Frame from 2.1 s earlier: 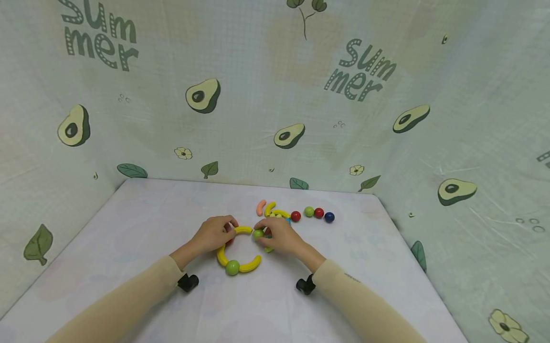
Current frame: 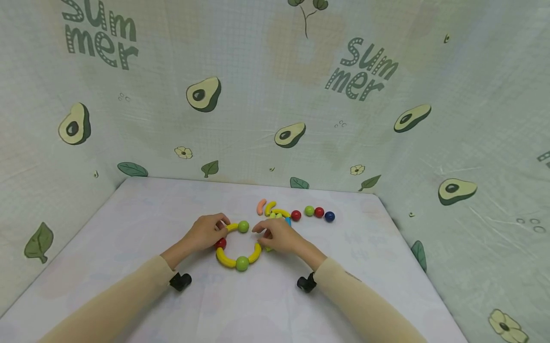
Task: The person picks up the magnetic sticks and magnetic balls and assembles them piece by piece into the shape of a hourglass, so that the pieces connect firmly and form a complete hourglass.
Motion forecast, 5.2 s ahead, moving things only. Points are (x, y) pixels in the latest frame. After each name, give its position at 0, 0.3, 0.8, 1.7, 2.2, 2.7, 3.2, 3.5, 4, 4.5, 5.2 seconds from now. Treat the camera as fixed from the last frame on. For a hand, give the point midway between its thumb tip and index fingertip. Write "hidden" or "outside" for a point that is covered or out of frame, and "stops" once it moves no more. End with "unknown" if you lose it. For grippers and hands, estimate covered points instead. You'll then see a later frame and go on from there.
green magnetic ball: (242, 263) (242, 262) (242, 262) (241, 263) (246, 260) (249, 259) (254, 257) (256, 254) stops
yellow curved magnetic stick: (224, 259) (224, 258) (224, 258) (223, 258) (228, 260) (230, 260) (235, 262) (238, 261) stops
yellow curved magnetic stick: (255, 254) (256, 253) (256, 252) (255, 252) (255, 247) (257, 245) (258, 242) (259, 239) stops
left hand: (226, 231) (225, 230) (226, 231) (225, 230) (227, 230) (228, 231) (231, 232) (231, 234) (232, 234) (232, 233) (231, 243)
right hand: (255, 240) (258, 245) (256, 250) (256, 249) (254, 242) (255, 239) (254, 236) (254, 233) (252, 232) (252, 232) (265, 232)

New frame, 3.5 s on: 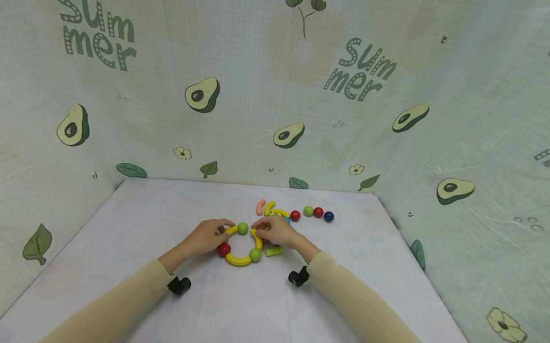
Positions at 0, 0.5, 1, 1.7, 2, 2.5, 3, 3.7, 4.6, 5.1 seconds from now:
blue magnetic stick: hidden hidden hidden hidden (280, 241) (283, 240) (275, 230) (254, 216) (250, 219) (243, 220)
right hand: (253, 233) (251, 233) (251, 232) (265, 233) (278, 237) (280, 246) (275, 236) (254, 219) (250, 220) (244, 220)

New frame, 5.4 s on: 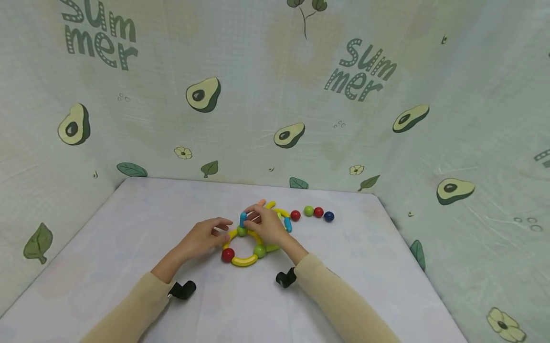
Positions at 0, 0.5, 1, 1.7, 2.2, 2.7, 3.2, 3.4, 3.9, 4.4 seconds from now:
yellow curved magnetic stick: (230, 237) (228, 239) (228, 239) (222, 242) stops
blue magnetic stick: (242, 220) (241, 221) (242, 220) (233, 219) stops
light green magnetic stick: (272, 248) (272, 248) (272, 248) (269, 239) (269, 240) (274, 234) (276, 233) (274, 232) (270, 229) (261, 233)
left hand: (230, 234) (238, 226) (239, 224) (232, 224) stops
right hand: (244, 220) (244, 222) (246, 223) (265, 246) (264, 247) (269, 238) (272, 238) (272, 237) (268, 233) (259, 235)

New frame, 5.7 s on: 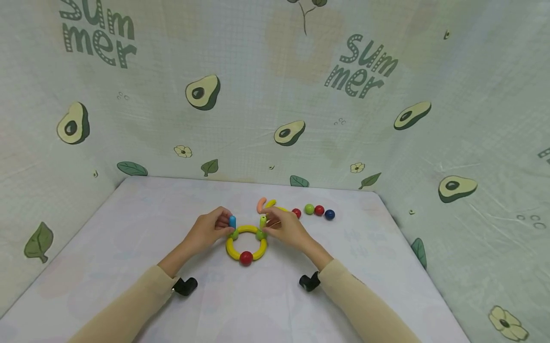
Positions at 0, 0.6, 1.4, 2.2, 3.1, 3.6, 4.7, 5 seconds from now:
light green magnetic stick: hidden (277, 226) (278, 232) (273, 229) (255, 245) stops
right hand: (262, 223) (278, 226) (278, 235) (273, 234) (255, 248) stops

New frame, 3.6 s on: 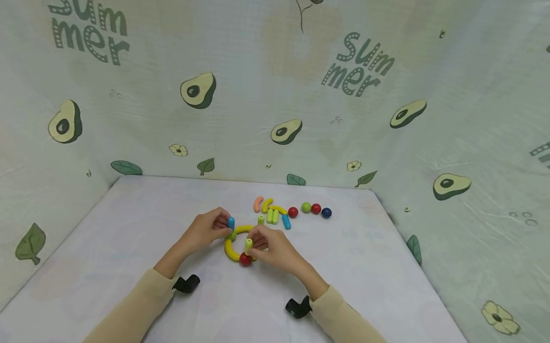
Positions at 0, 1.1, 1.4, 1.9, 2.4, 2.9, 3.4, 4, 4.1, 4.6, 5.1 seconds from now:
red magnetic ball: (293, 212) (293, 212) (293, 212) (293, 212) (293, 212) (293, 213) (293, 216) (283, 209) (278, 209) (262, 209) (260, 211)
right hand: (247, 250) (248, 251) (248, 249) (270, 231) (291, 215) (292, 216) (293, 219) (283, 213) (278, 212) (262, 212) (260, 214)

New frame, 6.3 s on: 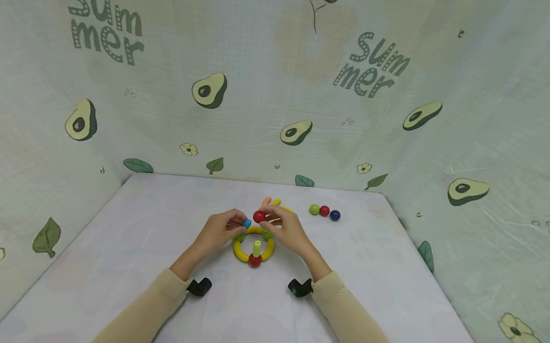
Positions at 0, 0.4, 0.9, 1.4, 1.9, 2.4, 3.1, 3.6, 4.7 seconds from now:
left hand: (247, 229) (247, 229) (247, 229) (247, 229) (247, 229) (256, 239) (256, 230) stops

